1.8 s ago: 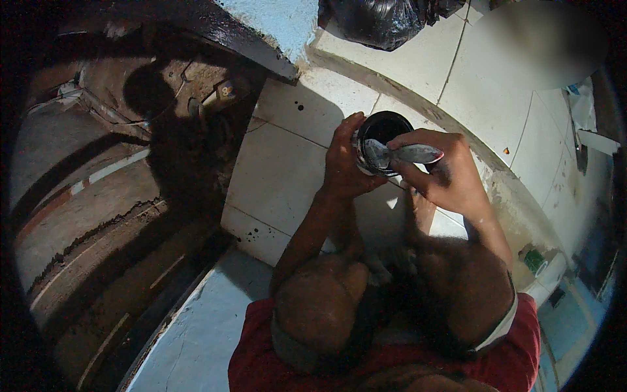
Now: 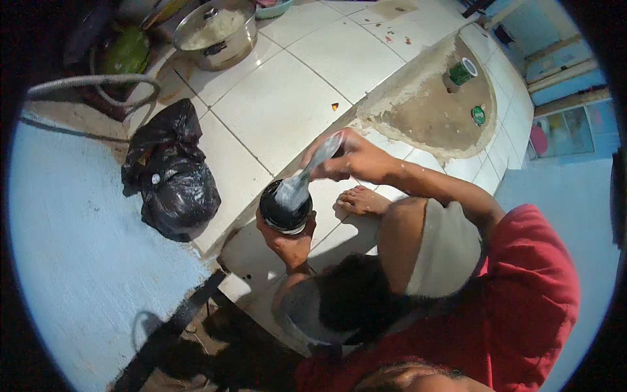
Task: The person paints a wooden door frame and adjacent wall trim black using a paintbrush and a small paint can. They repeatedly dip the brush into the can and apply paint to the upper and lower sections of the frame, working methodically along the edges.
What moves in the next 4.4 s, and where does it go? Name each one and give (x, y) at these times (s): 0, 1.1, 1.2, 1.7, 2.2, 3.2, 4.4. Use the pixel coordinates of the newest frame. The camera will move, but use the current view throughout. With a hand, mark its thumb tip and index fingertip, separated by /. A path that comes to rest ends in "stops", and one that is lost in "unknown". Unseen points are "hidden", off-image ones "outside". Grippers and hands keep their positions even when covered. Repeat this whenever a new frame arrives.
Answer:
small can of black paint: (286, 207) (309, 161) (335, 142) (306, 133) (296, 142) (298, 142) (300, 150)
paintbrush with gray handle: (307, 173) (421, 88) (417, 96) (382, 112) (414, 78) (376, 118) (392, 98)
left hand: (314, 214)/(261, 201) (328, 190)/(294, 139) (354, 174)/(324, 118) (320, 169)/(298, 120) (309, 173)/(294, 137) (311, 175)/(296, 139) (314, 180)/(296, 140)
right hand: (321, 170)/(306, 169) (439, 102)/(428, 98) (433, 106)/(424, 104) (392, 119)/(387, 114) (417, 88)/(414, 85) (390, 118)/(385, 114) (400, 117)/(397, 102)

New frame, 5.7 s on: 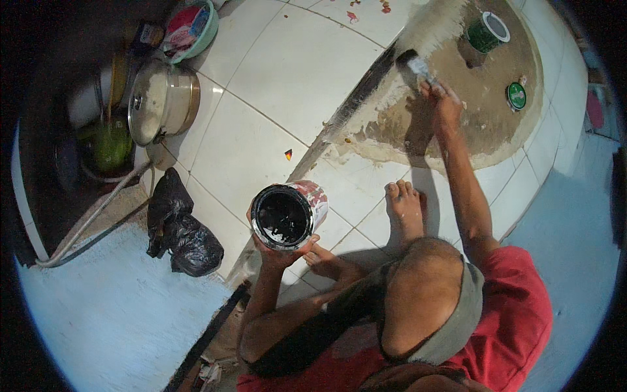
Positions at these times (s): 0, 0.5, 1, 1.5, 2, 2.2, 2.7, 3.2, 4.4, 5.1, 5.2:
small can of black paint: (287, 215) (291, 212) (287, 207) (308, 204) (322, 201) (322, 202) (320, 201) (323, 200) stops
paintbrush with gray handle: (421, 72) (397, 93) (346, 167) (383, 155) (330, 207) (323, 205) (326, 210) (342, 197) (340, 207) (370, 188) (355, 201)
left hand: (315, 239)/(267, 198) (318, 238)/(270, 195) (310, 234)/(265, 192) (331, 227)/(281, 189) (339, 223)/(293, 183) (338, 224)/(294, 185) (338, 221)/(294, 183) (338, 220)/(294, 182) (340, 222)/(299, 183) stops
right hand: (427, 91)/(427, 81) (411, 102)/(408, 94) (359, 175)/(353, 166) (392, 164)/(395, 145) (341, 219)/(330, 202) (331, 216)/(324, 200) (337, 219)/(326, 205) (347, 208)/(342, 194) (349, 212)/(344, 202) (378, 194)/(377, 183) (364, 210)/(360, 196)

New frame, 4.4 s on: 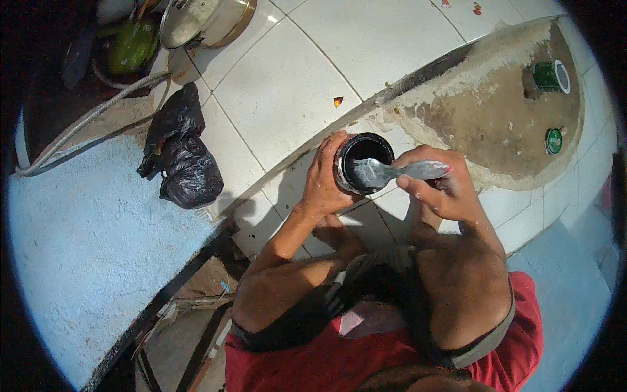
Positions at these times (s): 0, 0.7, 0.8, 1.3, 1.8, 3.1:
small can of black paint: (363, 164) (363, 165) (363, 163) (357, 163) (322, 155) (305, 156)
paintbrush with gray handle: (394, 172) (428, 164) (412, 171) (410, 165) (424, 128) (391, 125)
left hand: (369, 189)/(343, 134) (368, 191)/(344, 136) (367, 189)/(342, 135) (361, 190)/(338, 136) (343, 181)/(302, 134) (325, 179)/(306, 140)
right hand: (403, 181)/(399, 168) (435, 173)/(436, 161) (419, 184)/(417, 168) (433, 172)/(424, 162) (435, 148)/(430, 138) (407, 136)/(399, 125)

